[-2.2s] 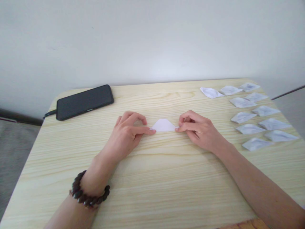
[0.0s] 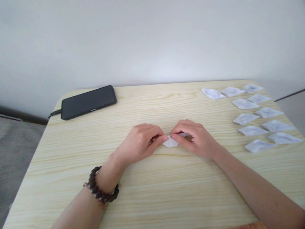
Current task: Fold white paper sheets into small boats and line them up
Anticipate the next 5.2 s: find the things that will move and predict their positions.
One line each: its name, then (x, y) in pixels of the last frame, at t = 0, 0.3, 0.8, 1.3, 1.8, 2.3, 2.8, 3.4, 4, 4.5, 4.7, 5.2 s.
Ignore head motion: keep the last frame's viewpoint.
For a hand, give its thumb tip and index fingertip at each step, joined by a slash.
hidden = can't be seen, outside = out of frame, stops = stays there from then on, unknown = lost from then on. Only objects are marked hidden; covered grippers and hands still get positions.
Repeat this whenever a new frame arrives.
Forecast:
folded white paper: (171, 141) (170, 142) (167, 138) (167, 138) (169, 134) (165, 129) (165, 131) (167, 130) (165, 135) (162, 135) (162, 135) (163, 132)
left hand: (168, 138)/(162, 142) (166, 137)/(153, 146) (159, 132)/(148, 143) (161, 135)/(145, 145) (163, 140)/(165, 128) (161, 133)/(163, 128) (160, 130)/(160, 132) (165, 134)/(165, 128) (169, 138)/(171, 136) (168, 136)/(172, 131) (167, 136)/(172, 134) (167, 134)/(168, 132)
right hand: (172, 137)/(173, 139) (174, 136)/(175, 139) (181, 131)/(174, 132) (179, 131)/(174, 132) (180, 128)/(176, 129) (177, 133)/(174, 132) (178, 134)/(177, 134) (178, 135)/(177, 133) (178, 132)/(178, 128) (177, 131)/(173, 130) (176, 132)/(172, 130) (174, 133)/(172, 134)

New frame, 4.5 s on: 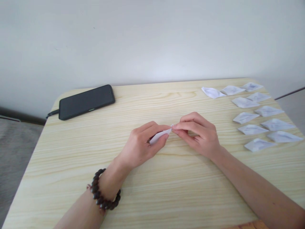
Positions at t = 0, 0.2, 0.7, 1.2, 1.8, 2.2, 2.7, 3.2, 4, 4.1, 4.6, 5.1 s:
folded white paper: (161, 134) (161, 134) (162, 132) (168, 129) (165, 134) (164, 134) (158, 140) (164, 129) (167, 126) (165, 130) (167, 124) (165, 130)
left hand: (167, 135)/(172, 130) (166, 136)/(171, 133) (166, 134)/(168, 132) (165, 135)/(169, 132) (166, 136)/(171, 134) (169, 136)/(173, 132) (168, 137)/(170, 138) (163, 133)/(166, 125) (165, 139)/(165, 131) (167, 141)/(167, 134) (163, 131)/(155, 132) (164, 138)/(163, 133)
right hand: (176, 130)/(172, 130) (175, 131)/(172, 130) (173, 132)/(171, 134) (173, 131)/(175, 124) (173, 134)/(175, 129) (175, 133)/(178, 128) (173, 137)/(175, 134) (178, 129)/(179, 123) (182, 124)/(183, 118) (180, 128)/(181, 121) (182, 126)/(184, 122) (178, 131)/(179, 126)

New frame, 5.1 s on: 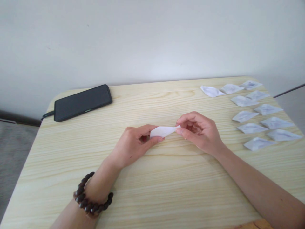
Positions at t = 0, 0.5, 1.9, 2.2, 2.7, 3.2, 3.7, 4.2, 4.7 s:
folded white paper: (163, 131) (158, 142) (154, 142) (157, 145) (156, 144) (164, 132) (173, 129) (175, 134) (177, 135)
left hand: (163, 139)/(162, 134) (166, 142)/(166, 148) (168, 140)/(167, 147) (168, 143)/(170, 146) (168, 143)/(168, 149) (163, 136)/(163, 133) (162, 131)/(159, 131) (161, 132)/(161, 132) (161, 133)/(162, 134)
right hand: (176, 131)/(178, 127) (171, 137)/(173, 134) (172, 144)/(173, 144) (172, 145)/(175, 149) (173, 145)/(177, 148) (174, 136)/(173, 133) (177, 135)/(176, 133) (174, 139)/(171, 136) (175, 137)/(170, 136)

